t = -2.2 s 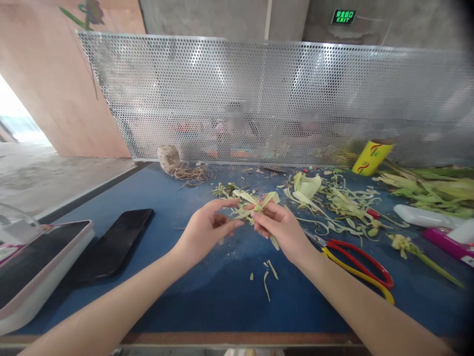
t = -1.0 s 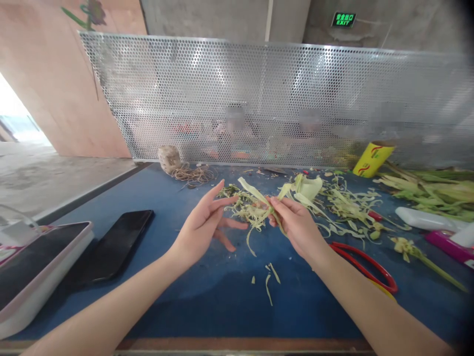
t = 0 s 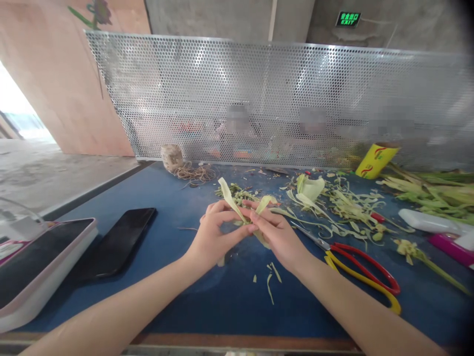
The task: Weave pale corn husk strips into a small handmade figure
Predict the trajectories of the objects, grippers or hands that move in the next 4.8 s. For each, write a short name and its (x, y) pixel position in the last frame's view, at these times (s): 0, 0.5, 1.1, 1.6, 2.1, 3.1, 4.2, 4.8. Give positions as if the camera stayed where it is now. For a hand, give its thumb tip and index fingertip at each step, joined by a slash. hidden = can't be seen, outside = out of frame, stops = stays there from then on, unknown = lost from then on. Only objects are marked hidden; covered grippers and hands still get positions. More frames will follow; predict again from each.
pale corn husk figure: (250, 222) (248, 224) (249, 226) (251, 227) (244, 221) (246, 213) (246, 219) (245, 216)
left hand: (254, 227)/(253, 220) (253, 231)/(257, 234) (253, 232)/(250, 251) (252, 232)/(249, 253) (239, 218)/(249, 227) (235, 208)/(243, 228) (246, 219)/(247, 241) (240, 214)/(242, 219)
right hand: (252, 214)/(239, 209) (258, 212)/(246, 211) (258, 212)/(258, 216) (254, 216)/(259, 221) (252, 220)/(251, 216) (257, 228)/(261, 230) (245, 220)/(238, 218) (251, 213)/(241, 225)

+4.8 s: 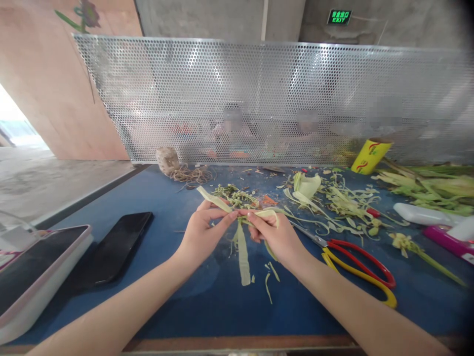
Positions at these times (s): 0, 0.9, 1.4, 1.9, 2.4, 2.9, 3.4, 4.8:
pale corn husk figure: (241, 218) (240, 220) (242, 226) (242, 222) (246, 222) (246, 220) (247, 233) (244, 227)
left hand: (237, 215)/(239, 220) (237, 224)/(237, 229) (243, 234)/(239, 239) (248, 233)/(246, 219) (249, 226)/(248, 228) (247, 226)/(246, 232) (251, 236)/(247, 249) (243, 224)/(243, 234)
right hand: (247, 214)/(238, 226) (245, 226)/(244, 223) (244, 225)/(247, 228) (248, 219)/(246, 215) (250, 222)/(254, 230) (250, 219)/(256, 229) (270, 206)/(249, 231) (250, 229)/(254, 237)

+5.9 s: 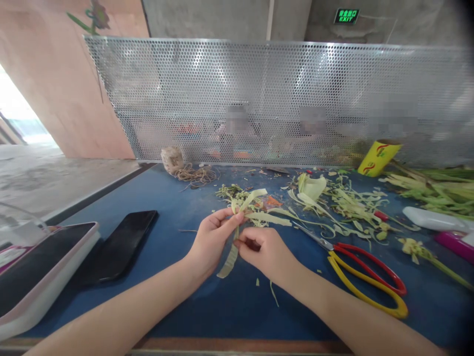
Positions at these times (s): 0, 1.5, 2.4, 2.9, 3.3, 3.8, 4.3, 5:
pale corn husk figure: (241, 211) (250, 215) (250, 225) (252, 229) (248, 235) (252, 235) (255, 235) (258, 238)
left hand: (246, 215)/(244, 216) (250, 225)/(248, 217) (254, 238)/(253, 232) (257, 240)/(255, 242) (252, 244)/(245, 246) (262, 247)/(252, 257) (252, 229)/(241, 252) (260, 244)/(242, 259)
right hand: (238, 246)/(251, 256) (261, 218)/(262, 222) (256, 229)/(260, 230) (256, 229)/(263, 225) (258, 239)/(256, 237) (257, 239)/(261, 237) (258, 235)/(266, 237) (258, 227)/(263, 224)

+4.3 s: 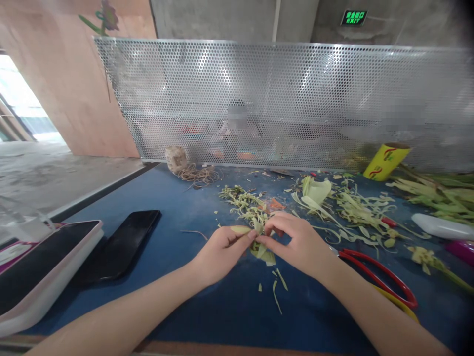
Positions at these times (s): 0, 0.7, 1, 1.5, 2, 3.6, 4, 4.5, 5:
pale corn husk figure: (258, 238) (263, 242) (259, 247) (256, 244) (255, 239) (253, 230) (251, 228) (252, 225) (249, 220)
left hand: (256, 232)/(244, 256) (264, 248)/(245, 263) (260, 242)/(240, 260) (255, 236)/(244, 255) (255, 232)/(252, 254) unknown
right hand: (262, 238)/(270, 241) (262, 230)/(268, 227) (269, 238)/(251, 239) (263, 245)/(249, 241) (260, 249)/(255, 255) (259, 240)/(260, 248) (261, 240)/(254, 241) (261, 240)/(262, 236) (248, 236)/(248, 248)

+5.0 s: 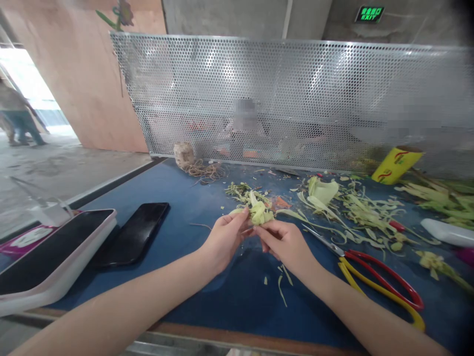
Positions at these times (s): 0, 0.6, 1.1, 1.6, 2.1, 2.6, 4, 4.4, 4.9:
pale corn husk figure: (257, 215) (247, 208) (266, 224) (269, 223) (271, 221) (260, 230) (257, 225) (262, 222) (264, 223)
left hand: (255, 209)/(260, 221) (254, 213)/(251, 205) (265, 226)/(271, 226) (263, 223)/(264, 232) (259, 224)/(252, 243) (259, 221)/(258, 229) (266, 233)/(258, 235) (263, 225)/(255, 227) (259, 224)/(259, 215)
right hand: (255, 230)/(255, 242) (256, 249)/(257, 264) (267, 227)/(269, 215) (264, 226)/(257, 220) (269, 219)/(267, 221) (259, 228)/(257, 240) (263, 233)/(265, 234) (273, 226)/(276, 230) (262, 232)/(258, 220)

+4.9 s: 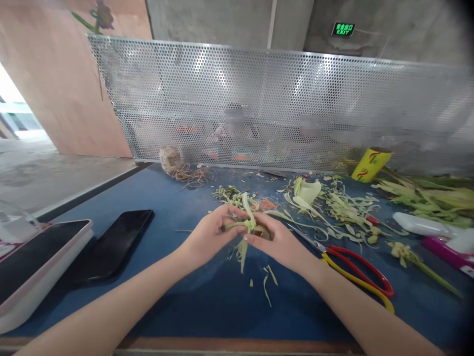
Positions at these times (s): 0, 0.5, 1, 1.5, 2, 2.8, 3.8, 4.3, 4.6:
pale corn husk figure: (249, 225) (254, 224) (252, 225) (243, 218) (241, 224) (239, 216) (238, 217) (234, 219) (233, 216)
left hand: (243, 227)/(244, 219) (247, 230)/(238, 240) (249, 231)/(247, 226) (243, 219)/(239, 226) (248, 233)/(246, 230) (243, 226)/(240, 220) (244, 220)/(243, 232) (238, 211)/(242, 225) (237, 209)/(235, 233)
right hand: (246, 235)/(243, 224) (250, 226)/(247, 227) (249, 233)/(248, 219) (250, 234)/(258, 221) (251, 237)/(253, 244) (260, 229)/(258, 238) (260, 226)/(262, 233) (265, 220)/(268, 227) (265, 225)/(266, 229)

